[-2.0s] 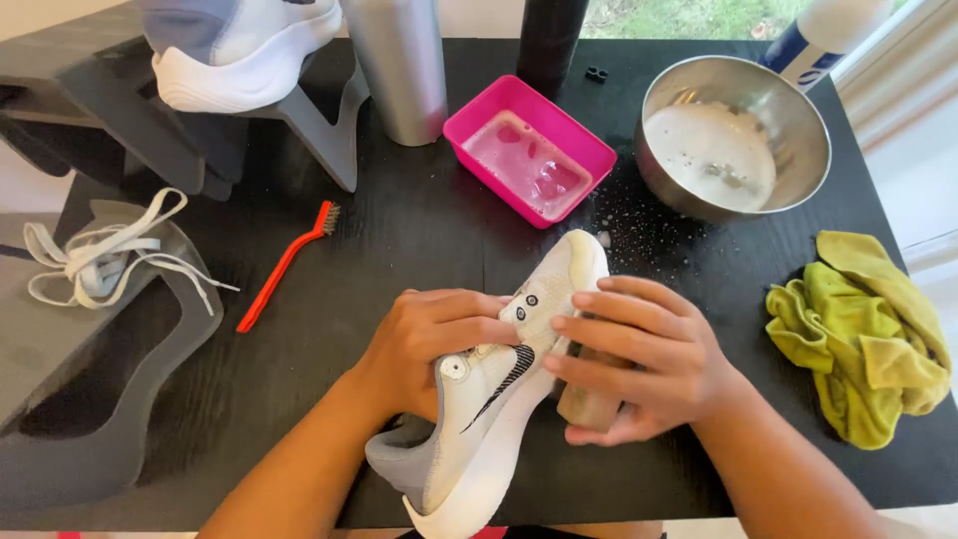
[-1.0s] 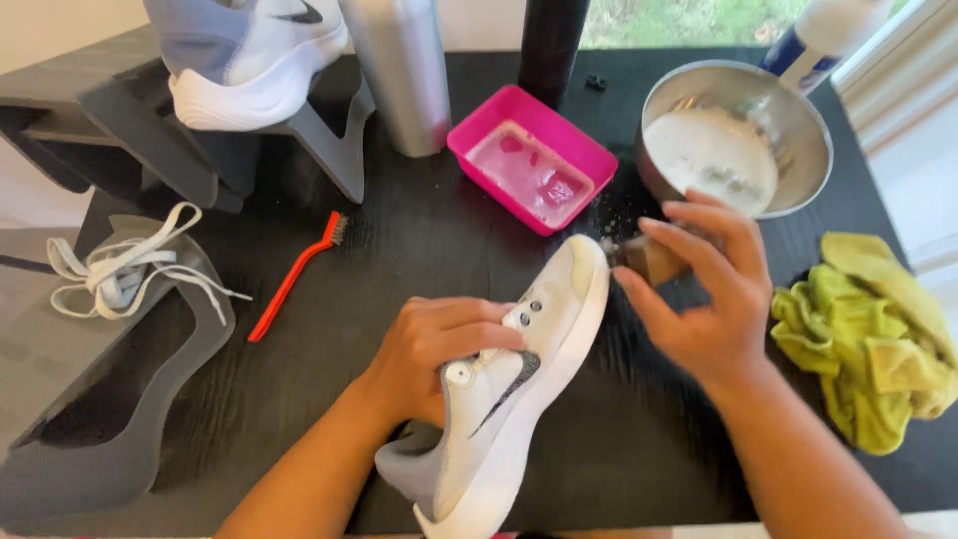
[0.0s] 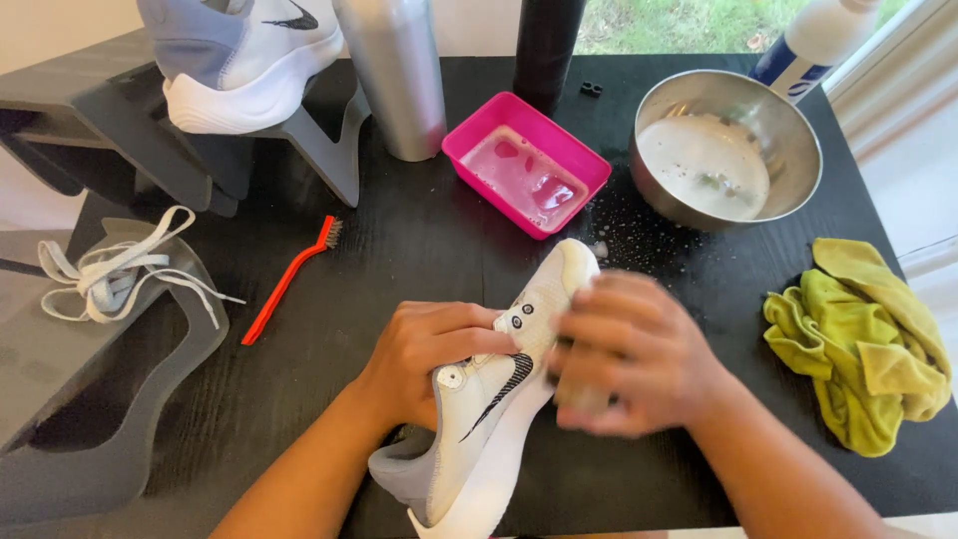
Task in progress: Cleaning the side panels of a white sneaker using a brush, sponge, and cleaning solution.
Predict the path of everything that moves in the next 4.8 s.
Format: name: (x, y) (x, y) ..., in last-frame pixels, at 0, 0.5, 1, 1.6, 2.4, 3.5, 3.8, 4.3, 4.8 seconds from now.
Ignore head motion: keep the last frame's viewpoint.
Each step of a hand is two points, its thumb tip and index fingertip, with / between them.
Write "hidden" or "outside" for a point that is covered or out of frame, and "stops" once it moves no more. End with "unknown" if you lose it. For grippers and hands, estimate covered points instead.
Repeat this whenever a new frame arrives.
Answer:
wooden scrub brush: (596, 356) (634, 276) (657, 261) (635, 300) (616, 297) (589, 333) (630, 307) (610, 341) (629, 296)
left hand: (497, 376)/(512, 351) (494, 373)/(510, 355) (506, 403)/(522, 355) (505, 389)/(519, 353) (501, 381)/(513, 345) (497, 367)/(509, 338) (497, 367)/(511, 336) (496, 355)/(508, 340) (496, 368)/(512, 344)
right hand: (556, 419)/(549, 363) (602, 292)/(607, 250) (633, 279)/(645, 243) (603, 341)/(610, 303) (583, 341)/(596, 327) (537, 398)/(545, 336) (575, 362)/(599, 306) (560, 398)/(567, 336) (590, 338)/(597, 284)

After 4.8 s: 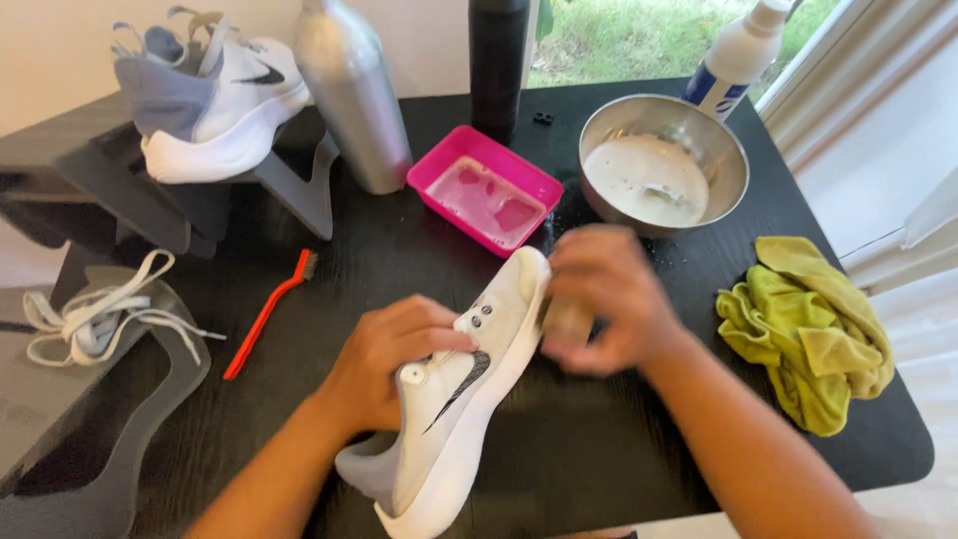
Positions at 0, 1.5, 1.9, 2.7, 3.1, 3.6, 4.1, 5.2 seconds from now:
wooden scrub brush: (576, 299) (554, 327) (554, 313) (552, 326) (545, 336) (575, 281) (587, 292) (589, 272)
right hand: (546, 341)/(548, 291) (522, 381)/(527, 346) (528, 329)/(542, 330) (522, 390)/(524, 348) (503, 392)/(505, 345) (545, 295)/(555, 271) (557, 306)/(555, 292) (556, 297)/(570, 256)

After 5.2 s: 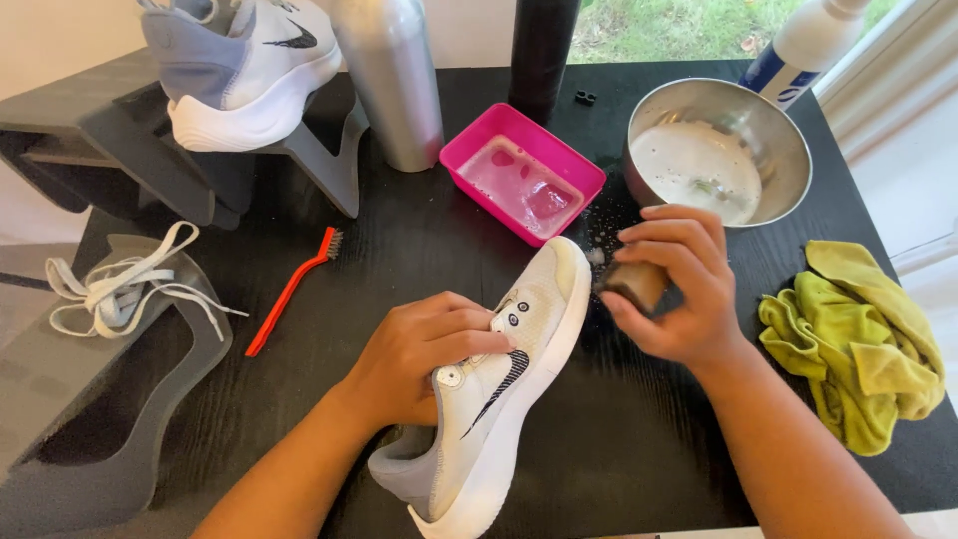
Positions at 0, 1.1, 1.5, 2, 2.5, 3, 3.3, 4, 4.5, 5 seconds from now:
white and gray Nike sneaker: (493, 395) (488, 399) (470, 394) (471, 398) stops
wooden scrub brush: (641, 277) (622, 290) (611, 299) (631, 264) (602, 351) (555, 386) (583, 355) (623, 300) (643, 305) (591, 361)
left hand: (500, 379)/(516, 346) (498, 370)/(501, 357) (492, 358)/(477, 358) (489, 360)/(472, 366) (488, 371)/(474, 369) (476, 358)/(474, 368) (477, 361)/(474, 366) (487, 369)/(482, 366) stops
right hand: (603, 301)/(620, 257) (577, 313)/(598, 278) (566, 323)/(593, 299) (607, 267)/(618, 244) (557, 420)/(572, 366) (514, 438)/(510, 381) (531, 391)/(551, 369) (579, 308)/(603, 282) (589, 328)/(626, 282) (550, 413)/(564, 387)

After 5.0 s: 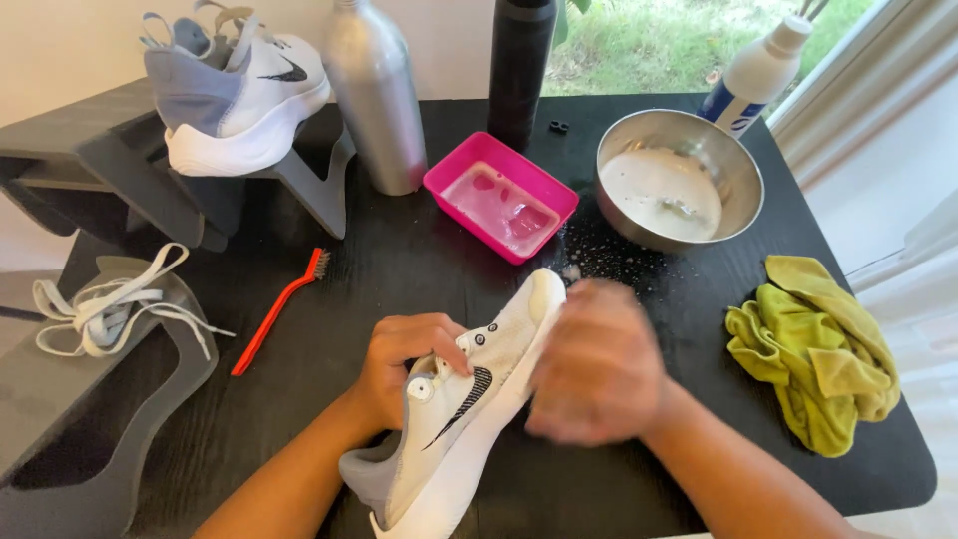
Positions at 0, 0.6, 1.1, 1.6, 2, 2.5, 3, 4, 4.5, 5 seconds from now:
white and gray Nike sneaker: (457, 412) (460, 409) (465, 413) (474, 416) (426, 393) (422, 398) (436, 407) (461, 417) (462, 419) (463, 407)
wooden scrub brush: (569, 367) (589, 328) (607, 315) (605, 324) (608, 320) (605, 320) (603, 319) (613, 300) (577, 371) (570, 352)
left hand: (477, 373)/(463, 379) (477, 386)/(462, 376) (480, 385)/(478, 383) (482, 390)/(481, 389) (431, 365)/(423, 362) (428, 354)/(414, 371) (438, 374)/(434, 375) (454, 385)/(476, 385) (459, 383)/(470, 383) (461, 361)/(482, 362)
right hand: (532, 418)/(545, 393) (545, 359)/(564, 334) (555, 354)/(580, 314) (563, 386)/(576, 333) (576, 381)/(587, 330) (573, 384)/(582, 328) (578, 393)/(583, 327) (569, 332)/(606, 295) (535, 435)/(542, 382) (521, 407)/(535, 358)

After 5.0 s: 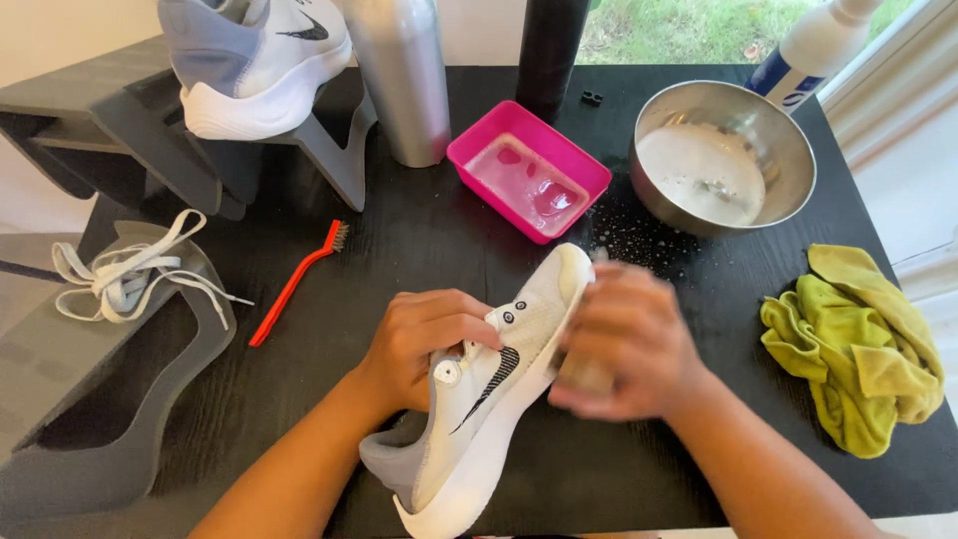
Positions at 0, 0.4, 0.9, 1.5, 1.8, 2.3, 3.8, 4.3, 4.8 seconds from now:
wooden scrub brush: (596, 341) (601, 342) (629, 272) (610, 336) (622, 304) (577, 377) (624, 351) (574, 389) (613, 320)
left hand: (484, 347)/(504, 348) (502, 375)/(515, 345) (496, 385)/(509, 348) (498, 380)/(514, 350) (499, 379)/(520, 352) (493, 372)/(511, 351) (491, 374)/(512, 350) (495, 378)/(511, 351) (501, 386)/(519, 352)
right hand: (540, 395)/(558, 347) (551, 401)/(568, 345) (604, 273)/(610, 253) (575, 409)/(572, 334) (576, 339)/(593, 290) (536, 444)/(535, 383) (574, 388)/(589, 351) (530, 446)/(540, 392) (563, 355)/(584, 311)

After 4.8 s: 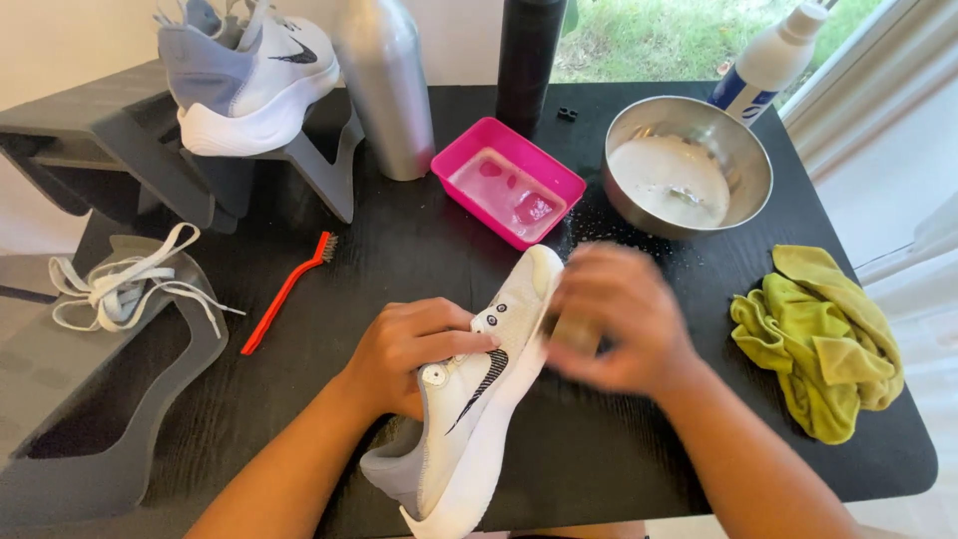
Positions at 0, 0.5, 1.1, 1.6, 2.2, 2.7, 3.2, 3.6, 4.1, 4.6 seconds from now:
wooden scrub brush: (584, 311) (621, 283) (575, 350) (590, 298) (580, 337) (570, 330) (598, 287) (604, 287) (607, 295) (563, 355)
right hand: (539, 347)/(557, 304) (566, 313)/(586, 280) (527, 407)/(536, 346) (549, 330)/(566, 292) (529, 410)/(547, 356) (526, 391)/(545, 351) (561, 323)/(578, 274) (563, 314)/(585, 272) (566, 367)/(582, 298) (521, 434)/(524, 359)

